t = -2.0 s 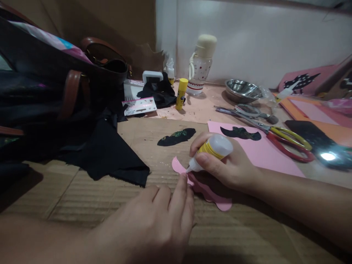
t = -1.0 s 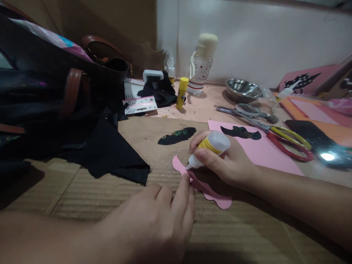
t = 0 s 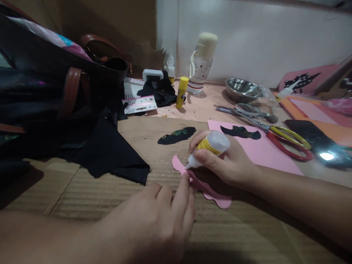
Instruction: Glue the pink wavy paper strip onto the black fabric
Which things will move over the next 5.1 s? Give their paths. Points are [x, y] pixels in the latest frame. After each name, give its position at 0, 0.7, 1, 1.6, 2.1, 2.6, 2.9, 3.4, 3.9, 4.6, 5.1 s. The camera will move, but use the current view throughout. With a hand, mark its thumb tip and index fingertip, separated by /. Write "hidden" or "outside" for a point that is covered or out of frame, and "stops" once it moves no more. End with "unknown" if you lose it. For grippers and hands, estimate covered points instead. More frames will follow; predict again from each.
left hand: [179, 211]/[191, 190] [180, 213]/[192, 190] [181, 210]/[191, 191] [180, 210]/[192, 191] [184, 218]/[196, 193] [180, 211]/[191, 191] [180, 209]/[191, 190] [180, 208]/[192, 188] [180, 210]/[191, 191] [180, 209]/[191, 191] [177, 208]/[191, 190]
right hand: [187, 154]/[193, 157] [186, 155]/[194, 157] [182, 158]/[190, 154] [186, 153]/[191, 148] [185, 159]/[192, 157] [184, 160]/[193, 158] [183, 159]/[193, 157] [189, 158]/[198, 158] [187, 165]/[199, 166] [190, 162]/[201, 164] [188, 162]/[196, 163]

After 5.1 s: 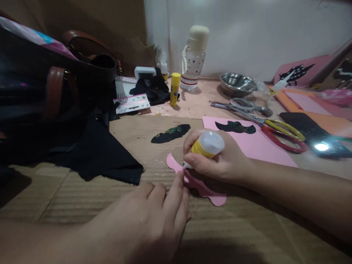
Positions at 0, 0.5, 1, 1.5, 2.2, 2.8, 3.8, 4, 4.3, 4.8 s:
left hand: [172, 207]/[186, 187] [171, 208]/[183, 191] [173, 210]/[184, 186] [173, 209]/[185, 186] [173, 209]/[186, 188] [174, 209]/[186, 187] [170, 209]/[184, 190] [170, 210]/[184, 190] [171, 209]/[185, 188] [181, 212]/[186, 189]
right hand: [178, 161]/[188, 161] [180, 171]/[195, 158] [180, 155]/[191, 158] [178, 152]/[191, 158] [180, 156]/[191, 165] [179, 157]/[193, 164] [178, 164]/[191, 170] [180, 160]/[188, 165] [179, 162]/[191, 170] [180, 160]/[189, 161]

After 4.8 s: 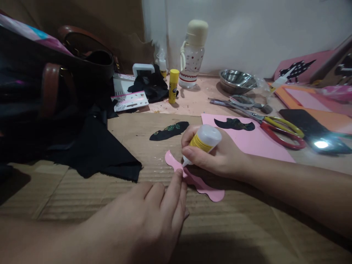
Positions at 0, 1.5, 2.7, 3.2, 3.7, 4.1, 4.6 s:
clear glue bottle with yellow label: [202, 142] [217, 146] [210, 150] [210, 152] [210, 154] [207, 150] [212, 151]
left hand: [179, 207]/[184, 186] [172, 212]/[188, 187] [169, 211]/[186, 191] [169, 209]/[186, 190] stops
right hand: [178, 156]/[187, 158] [191, 149]/[196, 149] [183, 159]/[192, 158] [184, 161]/[196, 163] [184, 163]/[193, 164] [184, 158]/[198, 165] [188, 157]/[202, 165]

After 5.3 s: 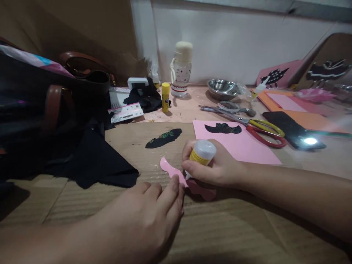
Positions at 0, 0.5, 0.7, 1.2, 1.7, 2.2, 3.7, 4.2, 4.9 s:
clear glue bottle with yellow label: [200, 156] [215, 155] [213, 160] [210, 161] [220, 164] [216, 165] [220, 169] [220, 166] [221, 169]
left hand: [162, 210]/[181, 193] [160, 214]/[187, 189] [161, 214]/[186, 191] [164, 214]/[185, 194] [162, 214]/[190, 192] [160, 209]/[188, 193] [160, 207]/[189, 196] [162, 206]/[191, 192] [161, 206]/[190, 192]
right hand: [177, 171]/[190, 180] [189, 170]/[199, 168] [188, 176]/[196, 170] [186, 177]/[205, 174] [198, 181]/[201, 169] [191, 180]/[198, 176] [196, 182]/[216, 186] [198, 180]/[207, 187] [199, 183]/[221, 185]

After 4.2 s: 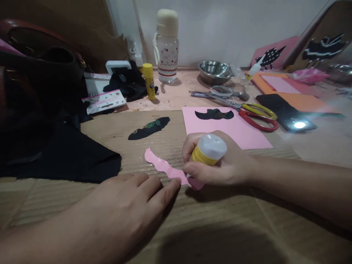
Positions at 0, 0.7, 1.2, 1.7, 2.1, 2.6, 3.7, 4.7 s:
clear glue bottle with yellow label: [206, 154] [207, 157] [208, 158] [225, 131] [213, 129] [174, 135] [152, 133] [149, 134]
left hand: [147, 199]/[178, 182] [146, 200]/[177, 183] [146, 198]/[178, 183] [146, 198]/[177, 183] [140, 184]/[155, 177] [144, 141]/[143, 140] [149, 201]/[161, 179] [150, 205]/[160, 182]
right hand: [181, 171]/[192, 178] [181, 174]/[207, 174] [185, 176]/[209, 173] [200, 125]/[207, 145] [201, 112]/[194, 138] [145, 137]/[164, 145] [122, 143]/[151, 149] [119, 152]/[147, 149]

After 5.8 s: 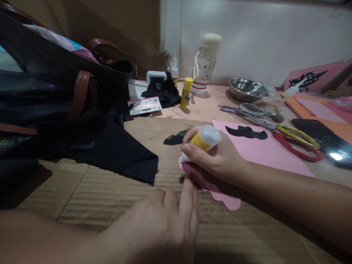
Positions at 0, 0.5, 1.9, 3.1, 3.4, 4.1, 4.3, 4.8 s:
clear glue bottle with yellow label: [201, 142] [200, 143] [203, 140] [205, 143] [209, 148] [215, 158] [214, 158] [212, 156]
left hand: [183, 212]/[192, 193] [181, 210]/[191, 194] [181, 211]/[194, 193] [180, 209]/[191, 194] [186, 217]/[193, 201] [189, 217]/[197, 202] [186, 217]/[196, 204] [188, 217]/[199, 200]
right hand: [175, 148]/[196, 156] [174, 152]/[196, 157] [178, 144]/[195, 155] [180, 148]/[196, 159] [184, 155]/[198, 166] [187, 176]/[198, 169] [186, 175]/[196, 168] [181, 172]/[193, 164]

